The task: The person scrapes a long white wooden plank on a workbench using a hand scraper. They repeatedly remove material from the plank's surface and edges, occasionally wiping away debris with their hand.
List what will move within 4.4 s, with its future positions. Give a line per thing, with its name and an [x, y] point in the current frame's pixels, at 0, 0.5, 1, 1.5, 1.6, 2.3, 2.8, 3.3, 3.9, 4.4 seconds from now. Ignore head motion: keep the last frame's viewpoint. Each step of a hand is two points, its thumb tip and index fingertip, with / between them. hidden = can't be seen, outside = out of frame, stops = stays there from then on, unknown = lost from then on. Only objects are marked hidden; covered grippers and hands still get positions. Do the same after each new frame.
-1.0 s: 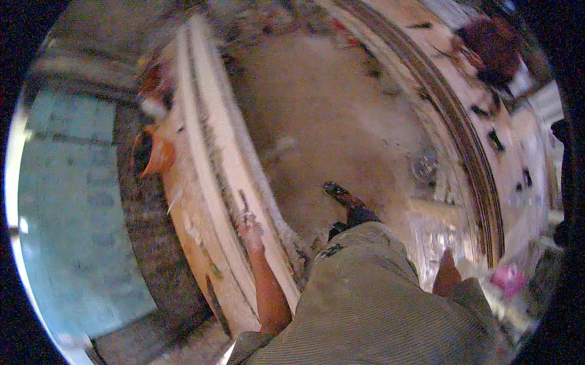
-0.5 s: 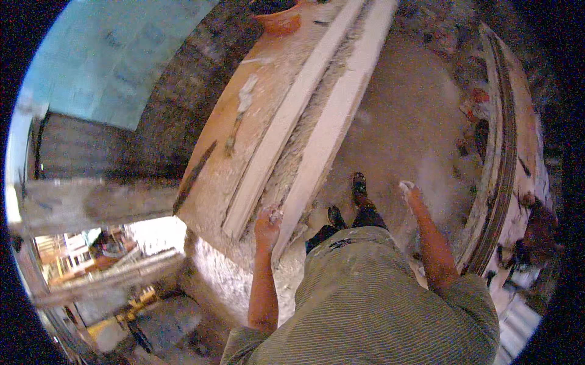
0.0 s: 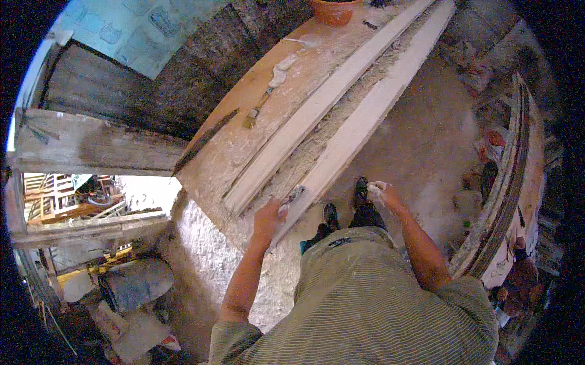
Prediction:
narrow metal hand scraper: [292, 196] [318, 163] [329, 151] [341, 137] [346, 130] [375, 91] [379, 86] [377, 84] [376, 86] [385, 76]
left hand: [286, 210]/[283, 199] [309, 175]/[308, 168] [323, 161]/[321, 154] [335, 145]/[332, 140] [339, 139]/[336, 134] [368, 98]/[364, 95] [373, 90]/[368, 85] [375, 92]/[371, 85] [375, 93]/[372, 89] [381, 80]/[379, 78]
right hand: [370, 188]/[369, 187] [386, 171]/[381, 172] [373, 162]/[369, 167] [374, 153]/[375, 150] [380, 154]/[381, 150] [409, 131]/[409, 128] [424, 109]/[421, 110] [430, 88]/[427, 90] [422, 96]/[419, 98] [423, 96]/[420, 99]

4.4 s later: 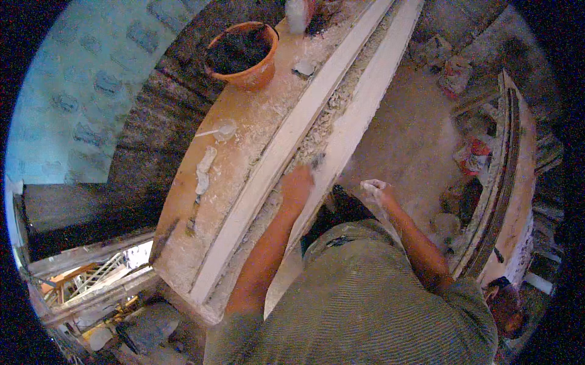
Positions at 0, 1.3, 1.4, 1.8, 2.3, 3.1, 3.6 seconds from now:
narrow metal hand scraper: [315, 163] [319, 162] [319, 163] [321, 164] [332, 157] [370, 84] [375, 65]
left hand: [310, 173]/[308, 167] [288, 214]/[284, 212] [287, 214]/[285, 210] [287, 196]/[280, 192] [295, 188]/[292, 186] [338, 144]/[343, 143] [365, 134]/[371, 133]
right hand: [364, 185]/[362, 185] [333, 168]/[327, 163] [333, 170]/[328, 166] [334, 171]/[327, 165] [345, 167]/[340, 157] [386, 82]/[375, 79] [388, 54]/[380, 57]

